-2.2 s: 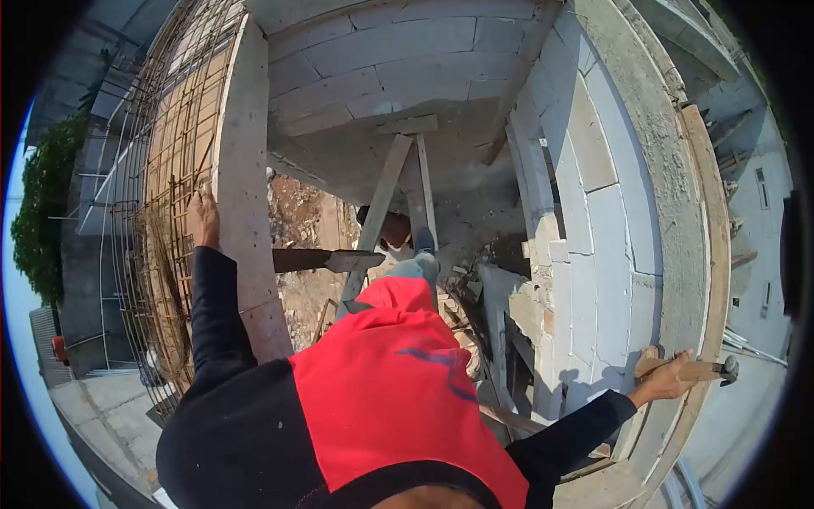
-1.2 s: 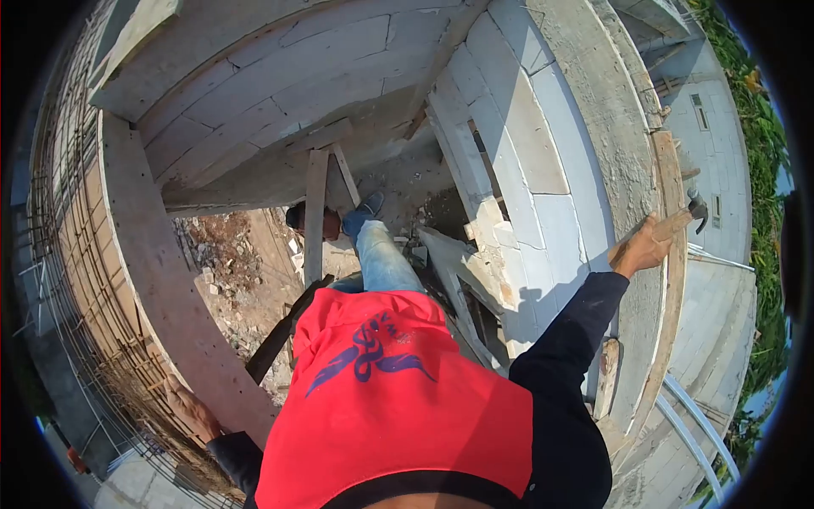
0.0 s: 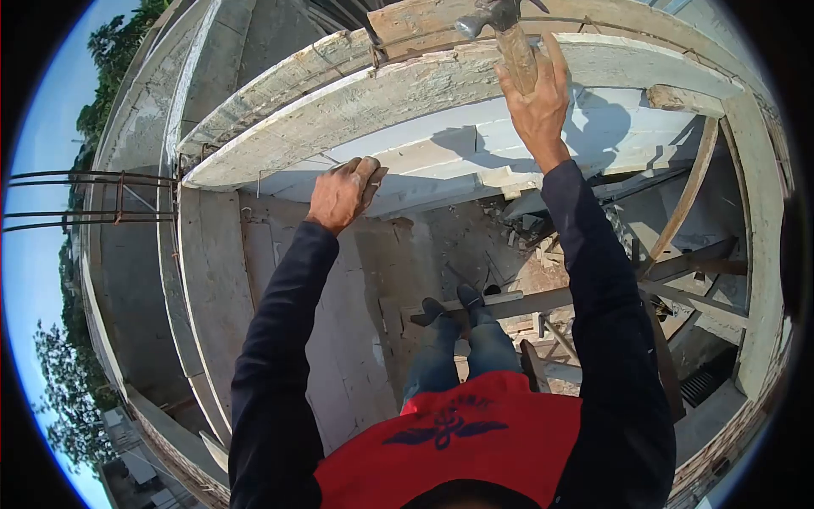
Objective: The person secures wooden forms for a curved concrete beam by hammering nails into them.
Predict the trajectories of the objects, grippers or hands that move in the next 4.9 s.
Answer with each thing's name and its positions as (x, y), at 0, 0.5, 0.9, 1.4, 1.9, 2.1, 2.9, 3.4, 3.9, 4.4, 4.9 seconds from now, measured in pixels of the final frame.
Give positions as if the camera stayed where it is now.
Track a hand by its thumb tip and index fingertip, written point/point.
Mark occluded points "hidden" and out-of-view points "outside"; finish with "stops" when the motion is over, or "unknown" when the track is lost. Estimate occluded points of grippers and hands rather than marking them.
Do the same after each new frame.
claw hammer with wooden handle: (515, 53) (508, 225) (471, 157) (472, 217) (508, 256) (536, 206) (516, 183) (483, 162) (393, 127) (393, 135) (435, 122)
left hand: (377, 171)/(370, 168) (383, 143)/(393, 135) (381, 145)/(393, 139) (390, 141)/(396, 135) (389, 138)/(392, 130) (384, 133)/(386, 130) (344, 90)/(333, 79) (367, 138)/(380, 120) (308, 124)/(338, 117) (302, 128)/(335, 105) (403, 141)/(398, 122)
right hand: (500, 70)/(532, 50) (496, 228)/(502, 232) (451, 156)/(469, 159) (458, 224)/(474, 227) (491, 255)/(503, 259) (519, 207)/(531, 211) (502, 183)/(511, 184) (458, 167)/(471, 151) (365, 144)/(380, 120) (374, 149)/(384, 131) (403, 127)/(414, 109)

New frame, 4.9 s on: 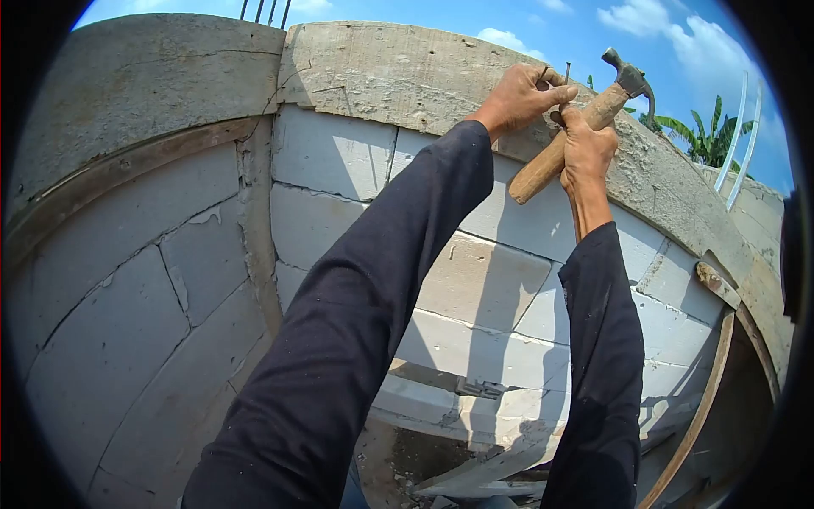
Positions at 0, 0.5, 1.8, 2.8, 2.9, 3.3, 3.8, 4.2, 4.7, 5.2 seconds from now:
claw hammer with wooden handle: (593, 120) (626, 181) (685, 237) (691, 269) (706, 287) (712, 282) (686, 294) (678, 311) (689, 308) (701, 276)
dark metal nail: (567, 73) (560, 82) (677, 206) (673, 207) (672, 207) (672, 214) (683, 201) (675, 205) stops
thin steel nail: (543, 74) hidden hidden (658, 216) (659, 216) (656, 221) (661, 207) (658, 207) (660, 213) (657, 215)
left hand: (576, 88)/(562, 98) (570, 98)/(550, 99) (673, 213)/(669, 203) (662, 214)/(660, 207) (662, 213)/(660, 206) (658, 216)/(658, 207) (673, 216)/(674, 209) (666, 215)/(668, 205) stops
right hand: (565, 103)/(577, 103) (605, 167)/(626, 179) (674, 214)/(690, 232) (681, 255)/(693, 255) (712, 250)/(716, 255) (722, 255)/(719, 263) (692, 266)/(695, 271) (685, 278)/(690, 278) (692, 276)/(699, 269) (694, 273)/(709, 259)

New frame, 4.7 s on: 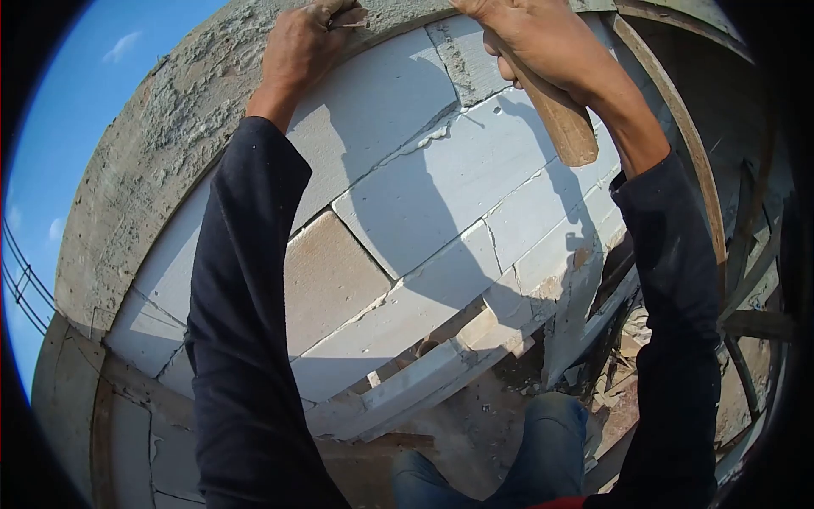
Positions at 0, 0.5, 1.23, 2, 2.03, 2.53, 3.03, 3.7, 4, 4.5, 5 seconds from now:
claw hammer with wooden handle: (524, 61) (462, 6) (448, 9) outside outside (477, 24) (461, 65) (467, 64) (471, 63) (476, 63) outside
dark metal nail: outside (358, 0) (357, 0) (356, 3) (356, 3) (356, 5) (356, 22) stops
thin steel nail: (352, 24) (354, 30) (360, 29) (357, 28) (357, 27) (358, 25) outside hidden hidden hidden hidden
left hand: (363, 15)/(356, 6) (360, 15)/(349, 9) (362, 18)/(351, 15) (359, 14)/(347, 11) (357, 15)/(347, 12) (356, 20)/(353, 10) outside unknown
right hand: (463, 24)/(478, 4) (432, 17)/outside outside outside outside (451, 22)/outside (445, 72)/(466, 43) unknown

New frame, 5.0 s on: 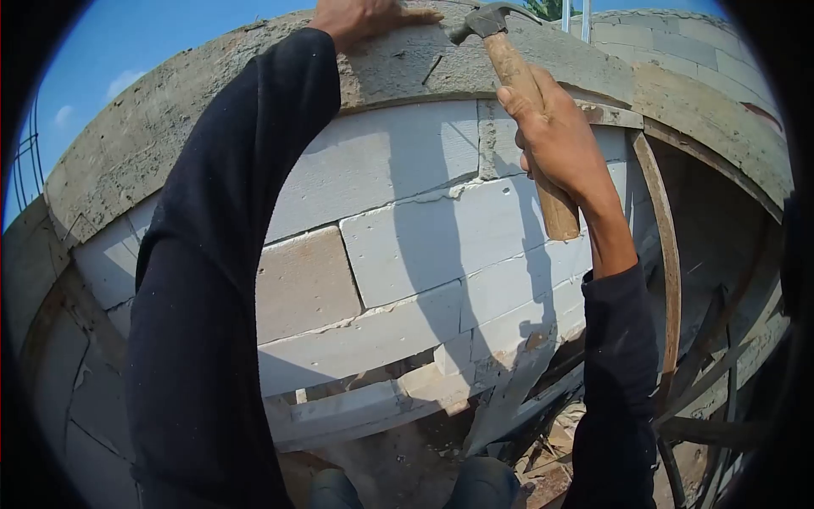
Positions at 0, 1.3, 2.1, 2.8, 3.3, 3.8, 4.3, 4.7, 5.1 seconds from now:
claw hammer with wooden handle: (523, 99) (515, 131) (576, 86) (505, 115) (512, 113) (636, 124) (526, 113) (462, 158) (527, 207)
left hand: (417, 46)/(401, 31) (424, 50)/(428, 23) (424, 55)/(439, 22) (418, 49)/(432, 21) (417, 41)/(431, 15) (408, 38)/(423, 15) (407, 30)/(421, 10) (408, 17)/outside outside
right hand: (497, 88)/(511, 81) (494, 136)/(509, 129) (560, 72)/(567, 89) (529, 100)/(548, 114) (487, 114)/(514, 134) (561, 88)/(556, 107) (493, 119)/(514, 129) (447, 156)/(475, 155) (505, 205)/(518, 221)

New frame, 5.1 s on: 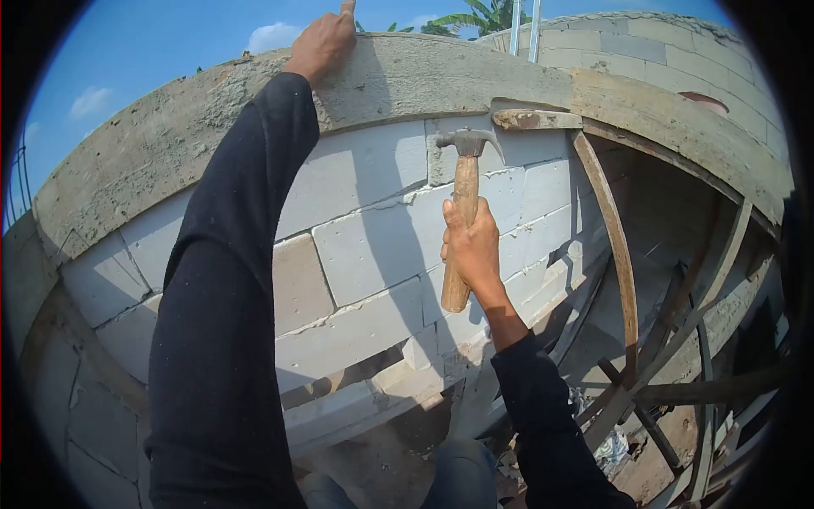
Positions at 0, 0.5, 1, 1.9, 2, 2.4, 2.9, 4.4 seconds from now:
claw hammer with wooden handle: (466, 204) (480, 254) (212, 140) (211, 136) (212, 138) (210, 134) (53, 245) hidden
thin steel nail: hidden hidden hidden (72, 321) (49, 278) (42, 259) (41, 257) (47, 266)
left hand: (358, 32)/(357, 19) (135, 90)/(140, 68) (84, 122)/(87, 110) (76, 311)/(81, 300) (54, 268)/(56, 259) (47, 249)/(49, 244) (49, 248)/(50, 239) (59, 258)/(44, 242)
right hand: (447, 203)/(459, 216) (464, 255)/(472, 261) (191, 132)/(213, 139) (188, 139)/(218, 136) (189, 139)/(219, 134) (188, 140)/(218, 132) (46, 268)/(67, 241) unknown

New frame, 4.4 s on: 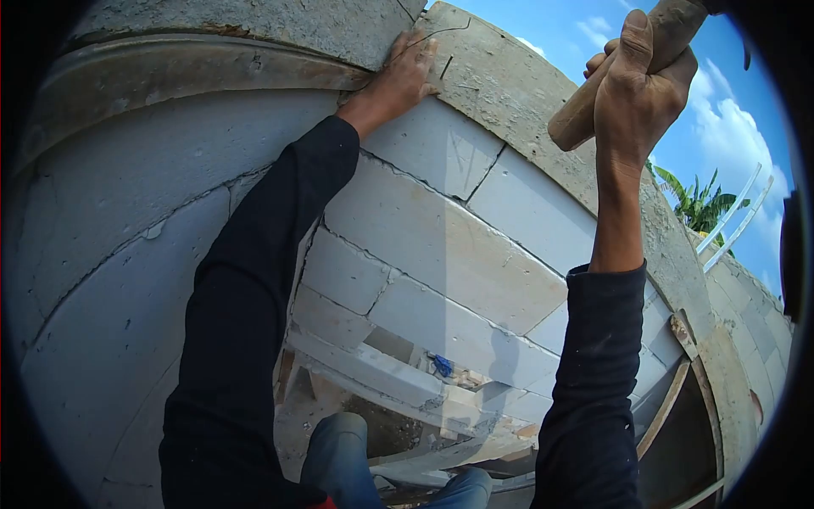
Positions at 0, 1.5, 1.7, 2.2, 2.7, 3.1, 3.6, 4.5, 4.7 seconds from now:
claw hammer with wooden handle: (655, 45) (508, 103) (666, 59) (624, 75) (478, 117) (473, 114) (514, 79) (586, 77) (481, 114)
left hand: (434, 78)/(435, 47) (399, 87)/(414, 57) (393, 83)/(409, 51) (393, 81)/(412, 50) (398, 91)/(414, 57) (393, 89)/(410, 57) (391, 85)/(409, 54) stops
right hand: (630, 20)/(642, 37) (493, 99)/(521, 92) (647, 34)/(643, 39) (544, 54)/(554, 64) (463, 124)/(490, 122) (461, 126)/(489, 121) (491, 88)/(523, 91) (533, 64)/(555, 76) (474, 113)/(502, 113)

